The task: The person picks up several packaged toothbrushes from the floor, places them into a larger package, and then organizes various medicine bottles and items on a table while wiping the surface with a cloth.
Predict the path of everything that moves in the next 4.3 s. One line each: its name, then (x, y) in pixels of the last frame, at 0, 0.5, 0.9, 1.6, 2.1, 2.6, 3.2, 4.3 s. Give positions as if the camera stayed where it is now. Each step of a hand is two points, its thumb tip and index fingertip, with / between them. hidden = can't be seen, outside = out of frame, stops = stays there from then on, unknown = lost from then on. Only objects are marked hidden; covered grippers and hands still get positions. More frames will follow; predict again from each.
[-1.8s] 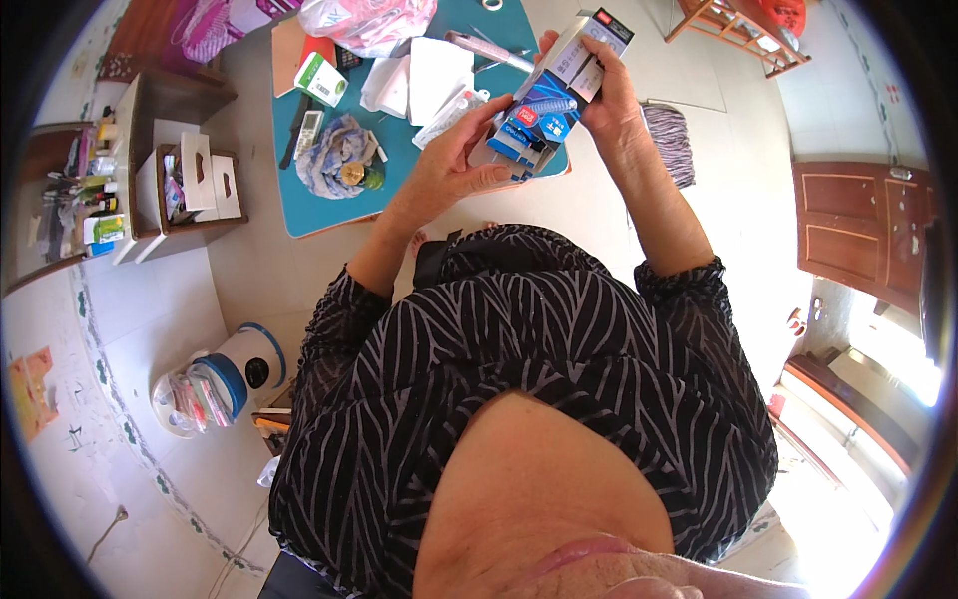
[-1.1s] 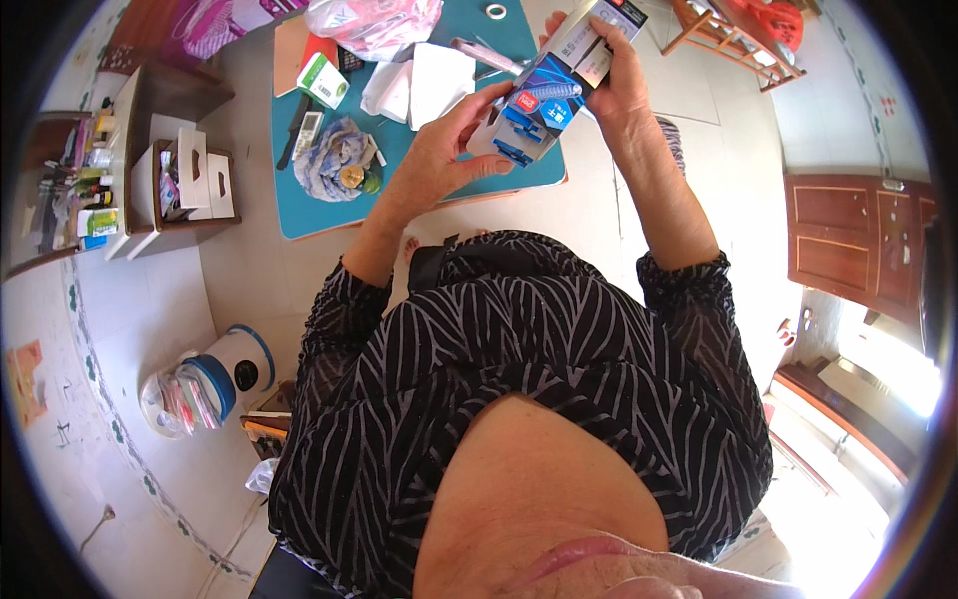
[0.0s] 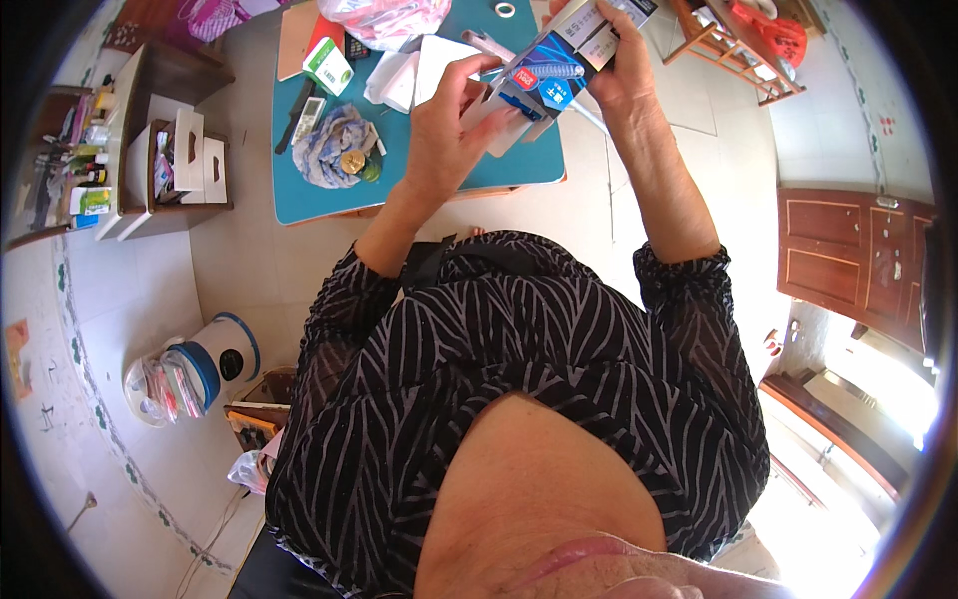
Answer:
blue and gray long carton: (566, 61) (569, 39) (571, 41) (569, 41) (570, 45) stops
left hand: (510, 110)/(494, 68) (520, 113)/(504, 68) (507, 87)/(489, 75) (495, 115)/(457, 64) (505, 100)/(474, 48) (510, 108)/(472, 47) (520, 103)/(495, 54) (535, 84)/(503, 21)
right hand: (603, 2)/outside outside outside (607, 7)/(597, 6) (616, 11)/(603, 11) (615, 13)/(600, 10) (614, 15)/(596, 10) (608, 25)/(586, 16)

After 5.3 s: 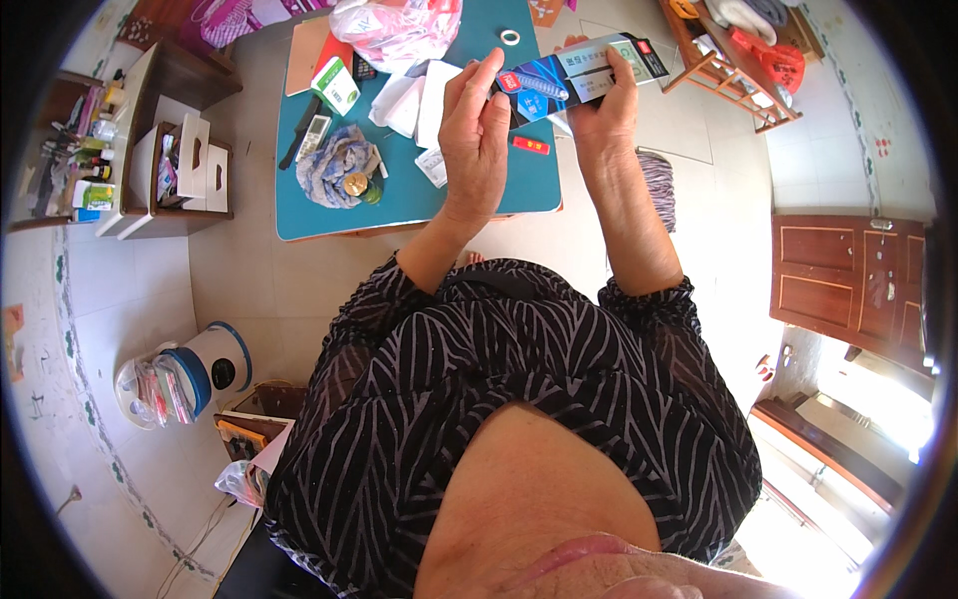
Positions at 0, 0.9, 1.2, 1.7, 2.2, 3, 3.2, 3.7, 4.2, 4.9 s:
blue and gray long carton: (578, 78) (567, 84) (547, 96) (436, 104) (221, 249) (133, 217) (115, 211) (59, 201) (76, 187) (63, 182)
left hand: (504, 97)/(503, 59) (450, 103)/(440, 59) (434, 122)/(438, 97) (379, 177)/(405, 151) (176, 272)/(187, 241) (136, 240)/(128, 233) (115, 233)/(114, 228) (52, 211)/(56, 206) (67, 200)/(71, 195) (97, 165)/(101, 156)
right hand: (614, 53)/(585, 40) (595, 56)/(597, 43) (560, 78)/(571, 51) (458, 86)/(416, 75) (207, 210)/(203, 243) (128, 216)/(129, 214) (110, 208)/(112, 208) (160, 154)/(162, 160) (157, 167)/(159, 172) (180, 172)/(185, 173)

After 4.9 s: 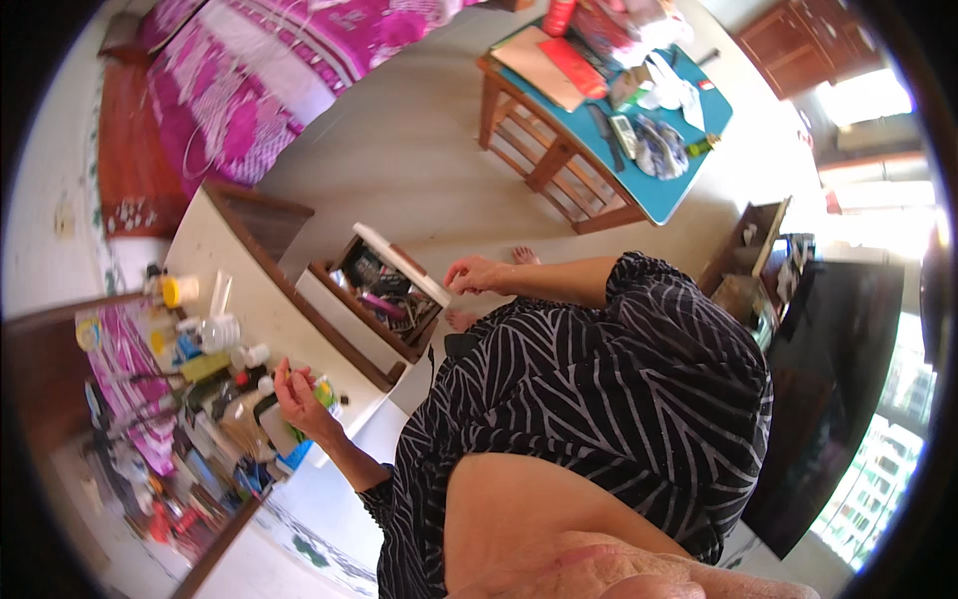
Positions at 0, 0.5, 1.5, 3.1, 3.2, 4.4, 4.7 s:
green and white medicine box: (629, 88) (629, 88) (629, 88) (624, 87) (624, 89) (637, 65) (643, 66)
blue and gray patterned cloth: (659, 148) (659, 148) (654, 188) (673, 167) stops
left hand: (293, 375)/(285, 360) (388, 232)/(390, 220) (475, 172)/(478, 171) (620, 112)/(613, 76) (619, 112)/(612, 81) (603, 87)/(590, 53) (611, 89)/(591, 48)
right hand: (448, 284)/(447, 283) (632, 169)/(642, 145) (647, 207)/(645, 185) (676, 154)/(689, 156) (676, 154)/(689, 156) (630, 113)/(645, 81) (633, 113)/(652, 78)

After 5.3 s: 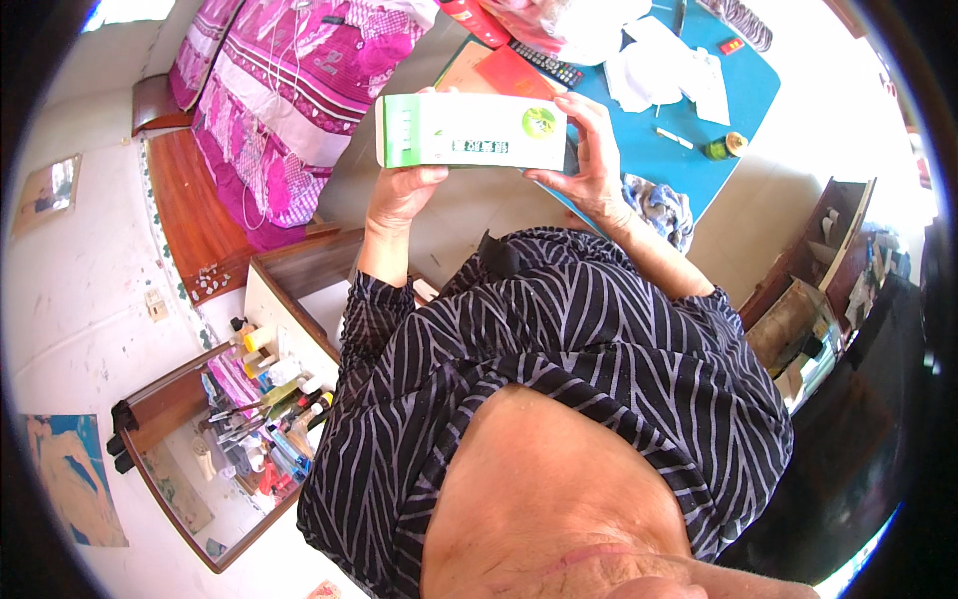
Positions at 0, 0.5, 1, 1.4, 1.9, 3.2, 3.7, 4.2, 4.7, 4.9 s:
green and white medicine box: (472, 132) (480, 116) (472, 121) (477, 124) (474, 125) (314, 385) (313, 401) (307, 388) stops
left hand: (446, 175)/(429, 91) (442, 142)/(440, 69) (438, 93)/(450, 73) (445, 91)/(457, 66) (438, 100)/(446, 74) (311, 391)/(313, 395) (312, 402)/(321, 411) (306, 383)/(312, 399) stops
right hand: (526, 174)/(558, 100) (524, 172)/(560, 100) (521, 162)/(517, 132) (508, 175)/(497, 158) (507, 172)/(499, 152) (410, 240)/(417, 232) (406, 243)/(413, 235) (406, 243)/(415, 237) (395, 248)/(402, 240) (395, 247)/(403, 240)

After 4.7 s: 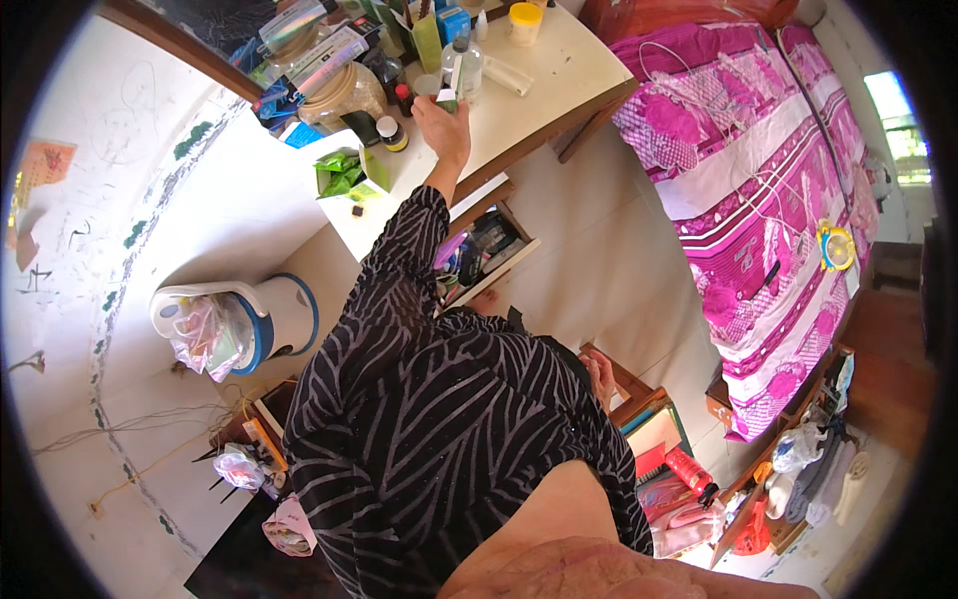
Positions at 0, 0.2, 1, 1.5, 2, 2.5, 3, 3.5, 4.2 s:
green and white medicine box: (451, 84) (448, 86) (425, 196) (430, 212) (408, 98) (406, 68) (400, 80) (392, 86) (392, 86)
small jar with yellow lid: (525, 22) (525, 22) (525, 22) (525, 22) (525, 22) (525, 22) (516, 32) (543, 79) (546, 259)
small translucent plastic cup: (427, 85) (427, 85) (427, 85) (423, 100) (458, 111) hidden hidden hidden (420, 288)
left hand: (464, 101)/(434, 98) (461, 106)/(432, 100) (432, 206)/(401, 200) (438, 223)/(416, 220) (422, 116)/(389, 115) (416, 82)/(389, 85) (405, 98)/(368, 86) (497, 154)/(486, 147) (508, 453)/(502, 450)
right hand: (594, 359)/(592, 352) (594, 356)/(591, 348) (449, 121)/(431, 94) (429, 115)/(419, 96) (461, 140)/(445, 114) (541, 88)/(545, 70) (509, 50)/(516, 19) (553, 98)/(527, 61) (571, 266)/(519, 256)

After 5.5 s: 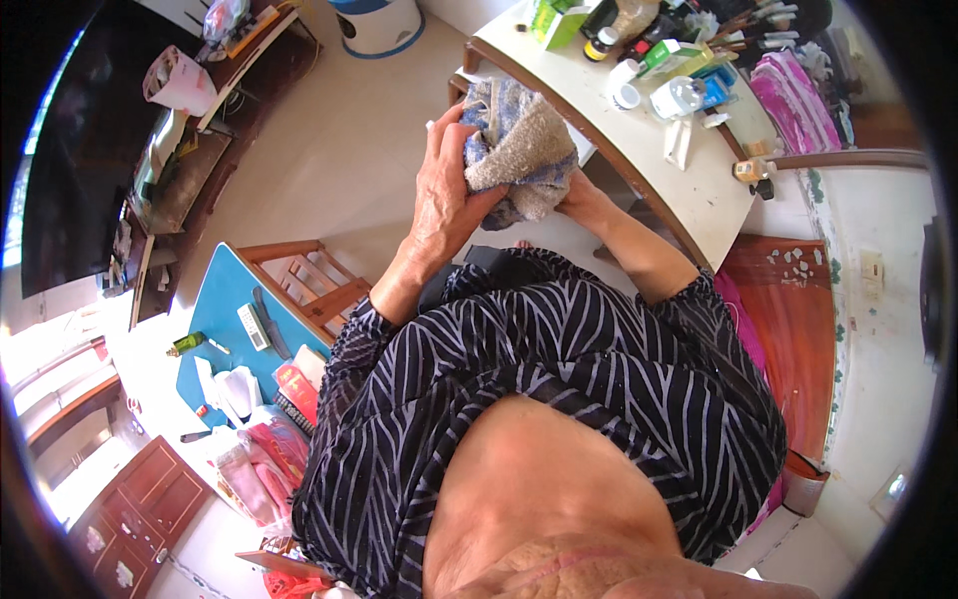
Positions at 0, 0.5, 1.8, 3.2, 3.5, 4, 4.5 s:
blue and gray patterned cloth: (518, 150) (403, 123) (425, 214) (421, 211) (416, 208) (408, 220) (419, 217)
small jar with yellow lid: hidden (531, 148) (711, 112) (699, 98) stops
long flat white packet: (678, 141) (678, 141) (678, 141) (611, 131) (656, 92) (655, 60) (658, 54)
left hand: (502, 180)/(480, 129) (364, 99)/(405, 86) (396, 216)/(387, 199) (396, 209)/(388, 192) (392, 207)/(385, 189) (385, 223)/(377, 208) (393, 214)/(385, 196)
right hand: (508, 168)/(498, 121) (509, 177)/(527, 107) (667, 106)/(706, 114) (618, 125)/(629, 126) (665, 91)/(669, 92) (662, 53)/(672, 51) (667, 47)/(675, 34)

